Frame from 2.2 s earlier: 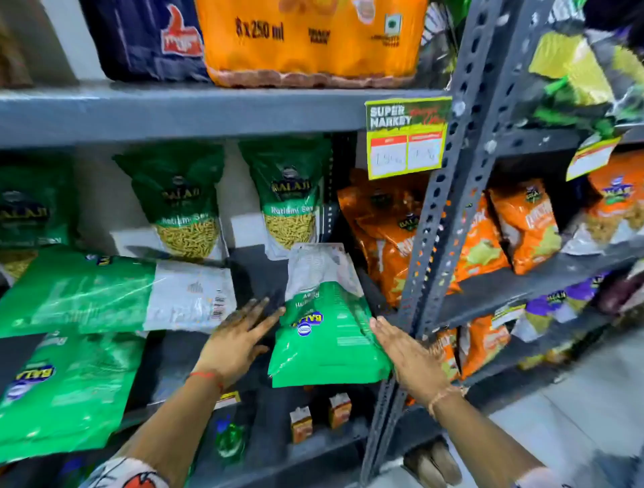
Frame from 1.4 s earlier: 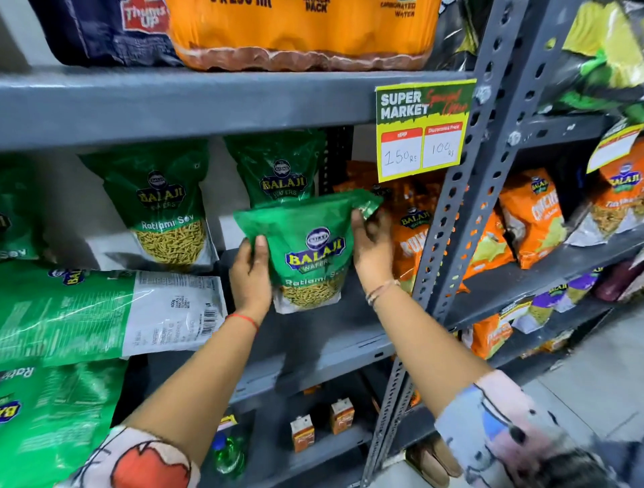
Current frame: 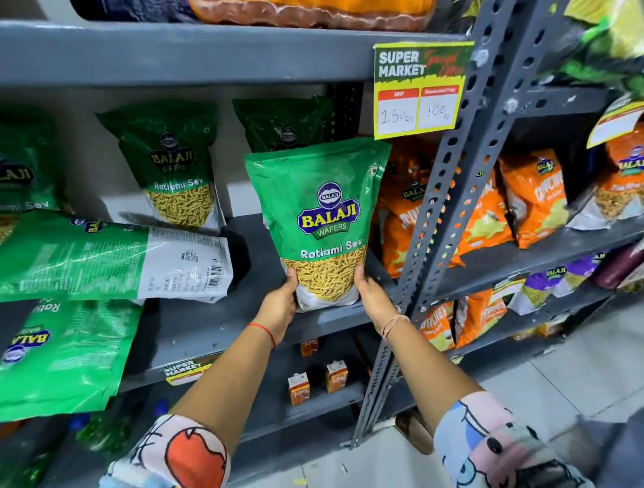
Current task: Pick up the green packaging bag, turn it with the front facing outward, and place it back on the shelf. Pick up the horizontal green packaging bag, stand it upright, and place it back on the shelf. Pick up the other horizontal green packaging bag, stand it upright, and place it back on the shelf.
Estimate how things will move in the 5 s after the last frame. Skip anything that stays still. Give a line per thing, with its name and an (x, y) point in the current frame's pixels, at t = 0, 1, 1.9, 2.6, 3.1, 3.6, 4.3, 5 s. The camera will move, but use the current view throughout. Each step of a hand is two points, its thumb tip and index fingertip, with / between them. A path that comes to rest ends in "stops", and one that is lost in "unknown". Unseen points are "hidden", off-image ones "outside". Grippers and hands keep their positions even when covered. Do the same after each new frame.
green Balaji Ratlami Sev bag: (111, 262) (105, 259) (176, 220) (186, 227) (197, 229) (193, 246) (183, 250) (183, 250)
green Balaji Ratlami Sev bag: (62, 347) (62, 347) (62, 347) (62, 347) (62, 347) (62, 347) (62, 347) (34, 265)
left hand: (298, 271)/(310, 275) (187, 278)/(188, 290) (175, 291)/(185, 266) (171, 285)/(170, 258) (192, 297)/(178, 281) (193, 320)/(173, 315) outside/(6, 281) outside
right hand: (355, 264)/(348, 273) (205, 258)/(201, 235) (200, 282)/(227, 265) (203, 302)/(229, 263) (236, 287)/(244, 263) (240, 304)/(250, 276) (173, 373)/(133, 332) (74, 254)/(88, 238)

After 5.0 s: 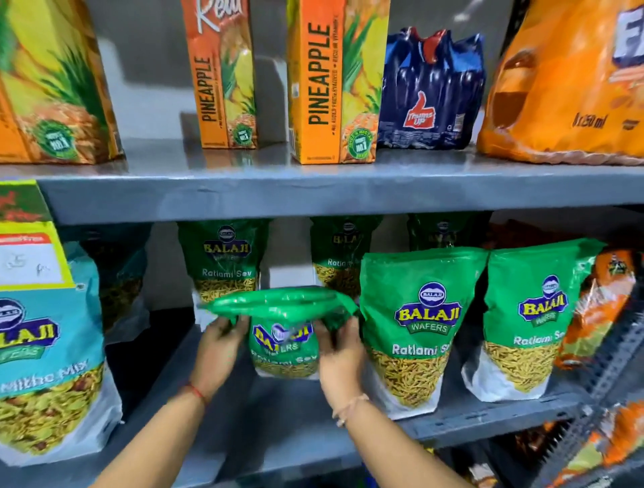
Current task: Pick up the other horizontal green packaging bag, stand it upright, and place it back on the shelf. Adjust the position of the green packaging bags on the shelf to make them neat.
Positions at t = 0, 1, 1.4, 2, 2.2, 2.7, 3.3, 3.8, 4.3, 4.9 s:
green Balaji Ratlami Sev bag: (285, 332) (287, 327) (285, 337) (255, 339) (225, 343) (213, 347) (220, 343) (216, 345) (215, 347) (207, 354)
left hand: (246, 318)/(255, 321) (251, 347)/(263, 384) (255, 377)/(262, 382) (231, 429)/(225, 400) (201, 435)/(196, 410) (195, 440)/(185, 405) (195, 430)/(184, 401) (178, 388)/(179, 362) (132, 332)/(139, 312) (96, 389)/(110, 396)
right hand: (316, 324)/(325, 311) (306, 372)/(308, 360) (307, 386)/(318, 357) (280, 414)/(276, 395) (251, 420)/(252, 403) (280, 305)/(276, 294) (274, 371)/(264, 365) (271, 354)/(260, 357) (243, 411)/(251, 371) (279, 445)/(284, 416)

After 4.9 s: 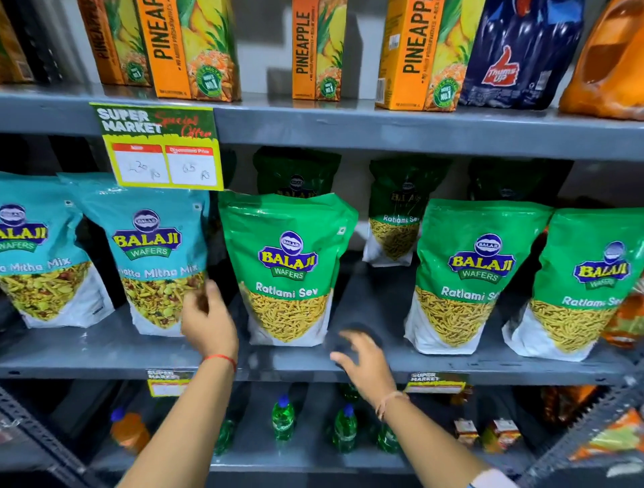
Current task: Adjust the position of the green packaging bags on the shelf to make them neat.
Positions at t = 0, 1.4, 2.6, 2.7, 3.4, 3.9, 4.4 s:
green Balaji Ratlami Sev bag: (582, 282) (582, 282) (582, 282) (582, 282) (540, 283) (535, 281) (540, 279)
green Balaji Ratlami Sev bag: (471, 274) (420, 272) (429, 273) stops
left hand: (209, 283)/(216, 292) (394, 330)/(372, 299) (462, 333)/(449, 345) (487, 329)/(476, 332) (541, 341)/(505, 313) (507, 304)/(483, 278) (503, 262)/(507, 255)
right hand: (335, 354)/(338, 336) (430, 331)/(436, 300) (530, 350)/(537, 343) (572, 337)/(593, 320) (552, 341)/(558, 317) (577, 297)/(579, 281) (610, 241)/(612, 239)

